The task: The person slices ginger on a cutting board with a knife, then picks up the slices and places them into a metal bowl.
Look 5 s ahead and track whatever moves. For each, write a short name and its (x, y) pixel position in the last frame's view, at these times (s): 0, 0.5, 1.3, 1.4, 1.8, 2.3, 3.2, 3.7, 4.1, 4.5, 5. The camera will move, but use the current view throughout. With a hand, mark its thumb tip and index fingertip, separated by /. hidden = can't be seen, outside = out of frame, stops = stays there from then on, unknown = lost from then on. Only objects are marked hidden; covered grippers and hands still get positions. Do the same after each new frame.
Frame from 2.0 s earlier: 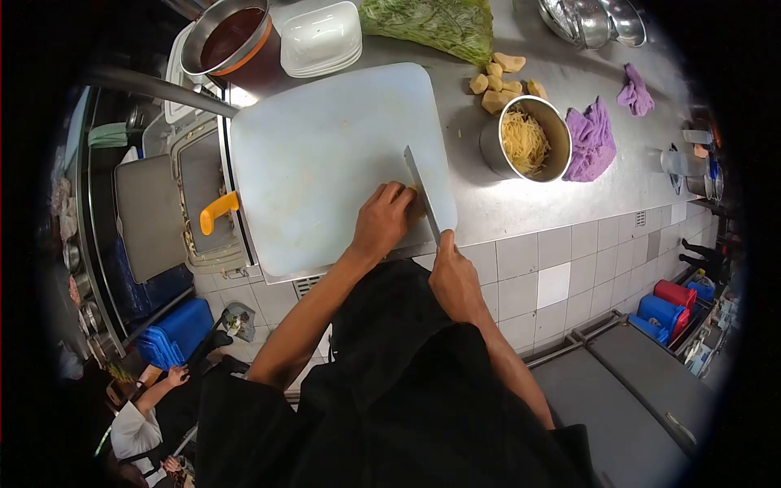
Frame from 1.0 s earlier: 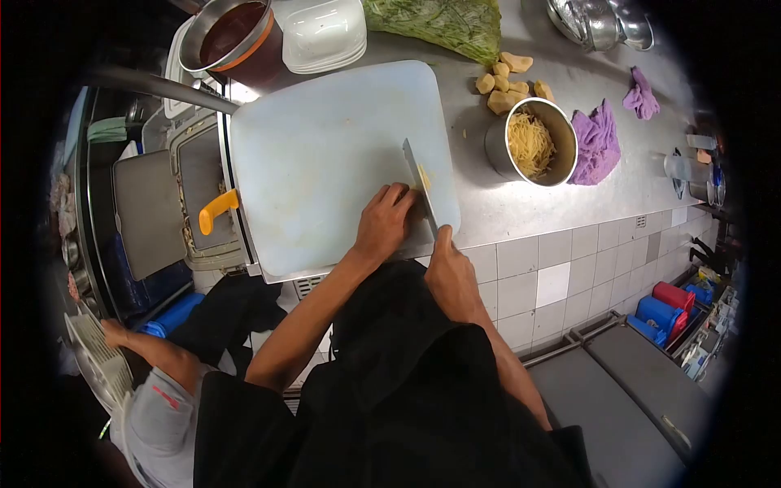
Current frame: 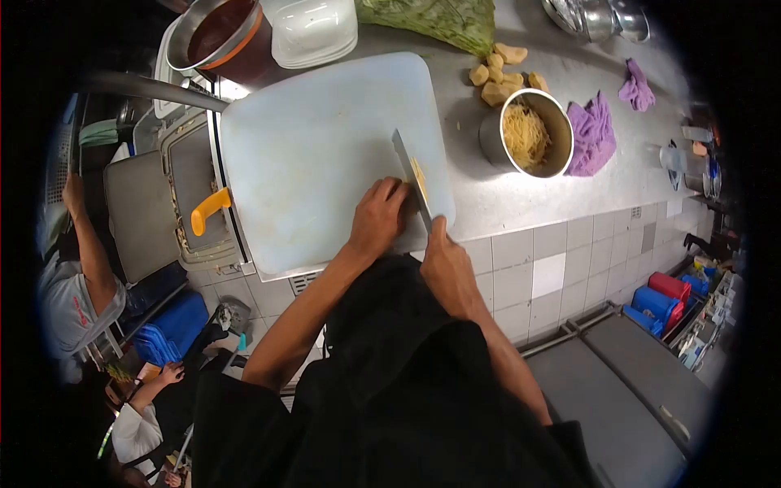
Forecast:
steel cleaver: (412, 182) (411, 174) (417, 203) (411, 192) (411, 190) (405, 181) (406, 187) (404, 184) (405, 185) (400, 179) (403, 191)
left hand: (399, 201)/(406, 184) (397, 201)/(405, 184) (397, 204)/(406, 188) (395, 204)/(404, 190) (389, 205)/(400, 193) (388, 207)/(402, 189) (390, 210)/(401, 194) (388, 206)/(397, 190) (389, 207)/(397, 193) (395, 206)/(392, 185) (392, 210)/(393, 195)
right hand: (435, 251)/(438, 230) (433, 247)/(437, 228) (439, 276)/(442, 258) (431, 264)/(433, 247) (434, 259)/(436, 242) (428, 252)/(431, 232) (428, 256)/(429, 238) (426, 256)/(430, 230) (426, 257)/(429, 228) (415, 242)/(422, 219) (417, 244)/(426, 214)

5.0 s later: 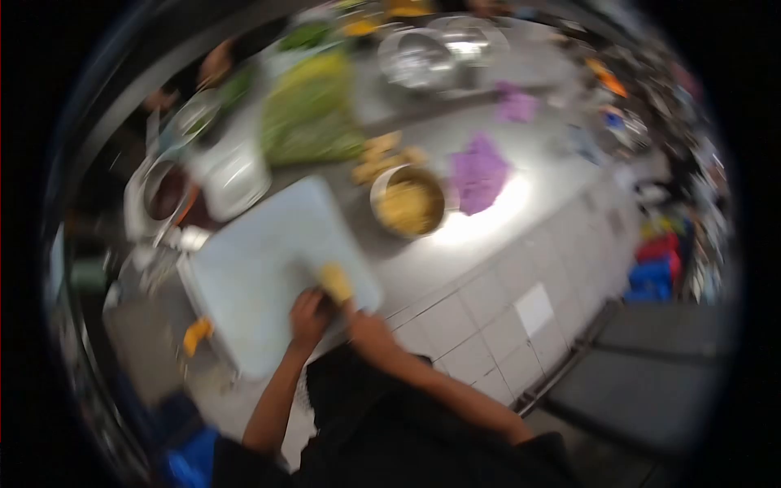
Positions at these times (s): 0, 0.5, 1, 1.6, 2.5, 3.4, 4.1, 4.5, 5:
right hand: (355, 323)/(353, 298) (361, 322)/(358, 309) (362, 333)/(358, 320) (357, 328)/(356, 313) (357, 331)/(353, 318) (359, 333)/(357, 316) (361, 338)/(357, 327) (356, 334)/(353, 319) (358, 341)/(353, 322)

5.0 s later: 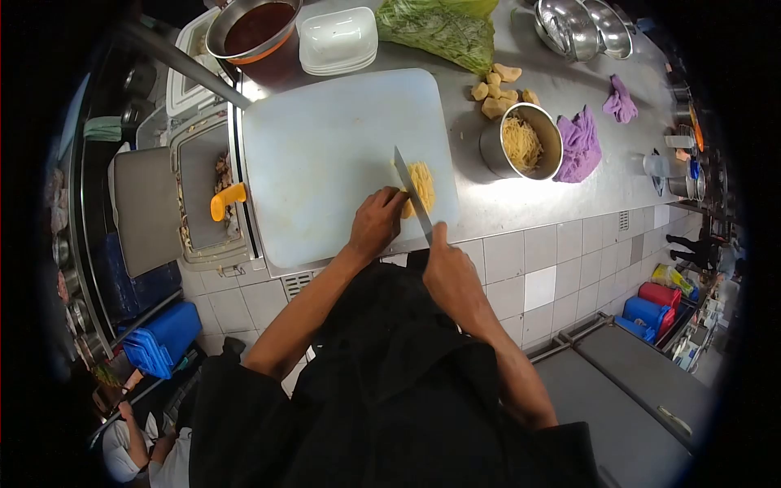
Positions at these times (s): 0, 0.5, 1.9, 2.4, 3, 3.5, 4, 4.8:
left hand: (396, 212)/(406, 194) (389, 216)/(397, 200) (393, 213)/(402, 197) (392, 215)/(401, 198) (390, 214)/(400, 195) stops
right hand: (438, 260)/(440, 238) (418, 254)/(425, 241) (435, 272)/(436, 257) (434, 266)/(433, 250) (430, 263)/(432, 248) (433, 264)/(434, 251) (424, 244)/(429, 235) (432, 266)/(432, 253)

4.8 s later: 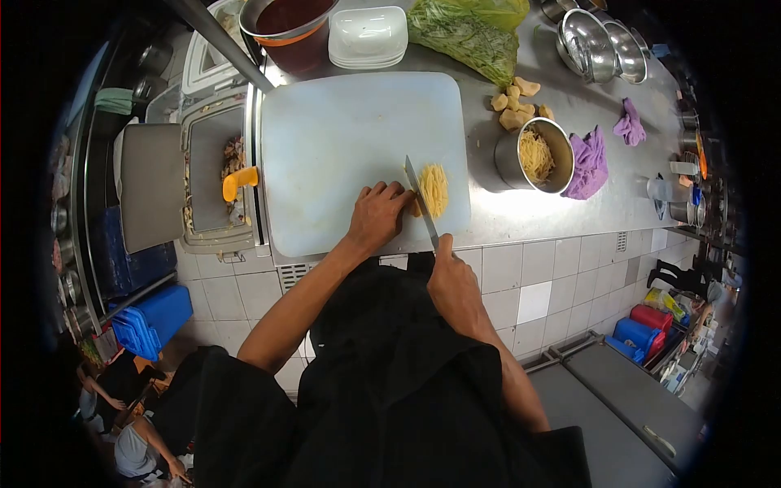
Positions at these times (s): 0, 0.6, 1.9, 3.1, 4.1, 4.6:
steel cleaver: (422, 205) (417, 187) stops
right hand: (443, 267)/(444, 255) (438, 247)/(439, 233) (431, 247)/(435, 230) stops

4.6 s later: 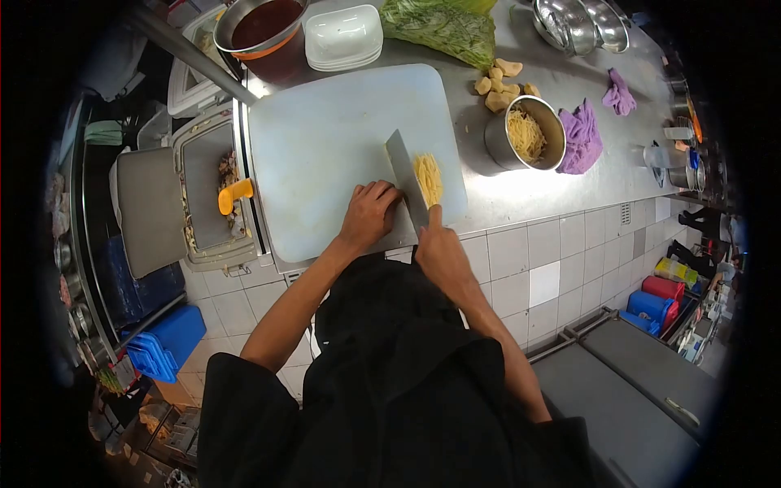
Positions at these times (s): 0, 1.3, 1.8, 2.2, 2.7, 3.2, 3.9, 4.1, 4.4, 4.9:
steel cleaver: (408, 181) (461, 208) (472, 215) (476, 215) (432, 206) (565, 180) (583, 160) (583, 152) (584, 150) (595, 146)
bunch of thin ginger strips: (426, 179) (407, 183) (417, 184) (418, 183) (417, 182) (524, 128) (526, 140) (524, 132) stops
left hand: (391, 200)/(398, 192) (372, 140)/(418, 161) (426, 169)/(421, 167) (424, 182)/(396, 151) (444, 180)/(419, 151) (567, 133)/(563, 114) (553, 144)/(554, 124) (566, 173)/(567, 152) (576, 160)/(571, 137) (562, 152)/(558, 129)
right hand: (429, 236)/(433, 219) (473, 239)/(472, 235) (481, 243)/(481, 239) (478, 240)/(479, 237) (430, 236)/(436, 229) (557, 209)/(558, 208) (578, 183)/(576, 184) (578, 177)/(576, 175) (580, 177)/(579, 172) (592, 171)/(590, 167)

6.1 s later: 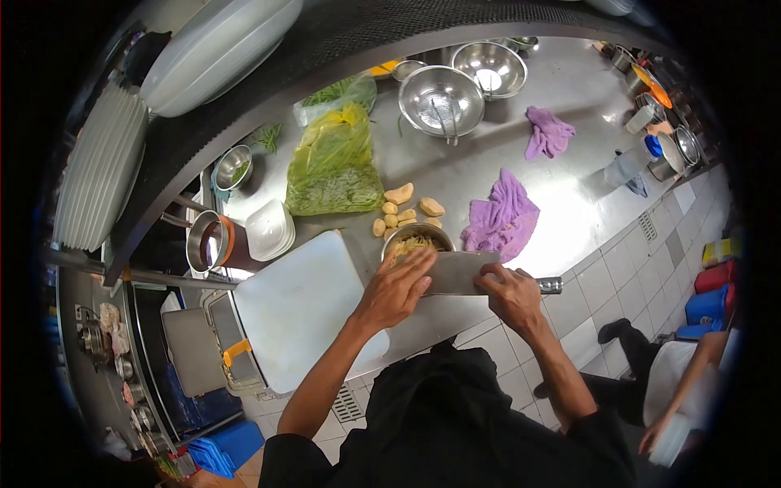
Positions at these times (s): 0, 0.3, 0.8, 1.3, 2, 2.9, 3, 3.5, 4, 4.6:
steel cleaver: (458, 273) (427, 290) (423, 332) (413, 336) (354, 319) (359, 345) (360, 345) (355, 335) stops
peeled ginger chunk: (378, 227) (378, 227) (378, 227) (336, 245) (339, 335) (345, 334) stops
left hand: (430, 281)/(436, 258) (418, 246)/(417, 232) (384, 215)/(384, 203) (343, 256)/(336, 239) (343, 339)/(335, 328) (343, 335)/(343, 328) stops
right hand: (493, 287)/(479, 280) (473, 300)/(463, 297) (473, 342)/(466, 335) (441, 352)/(439, 347) (376, 355)/(377, 344) (385, 392)/(381, 373) (387, 391)/(383, 373) (382, 379)/(378, 366) stops

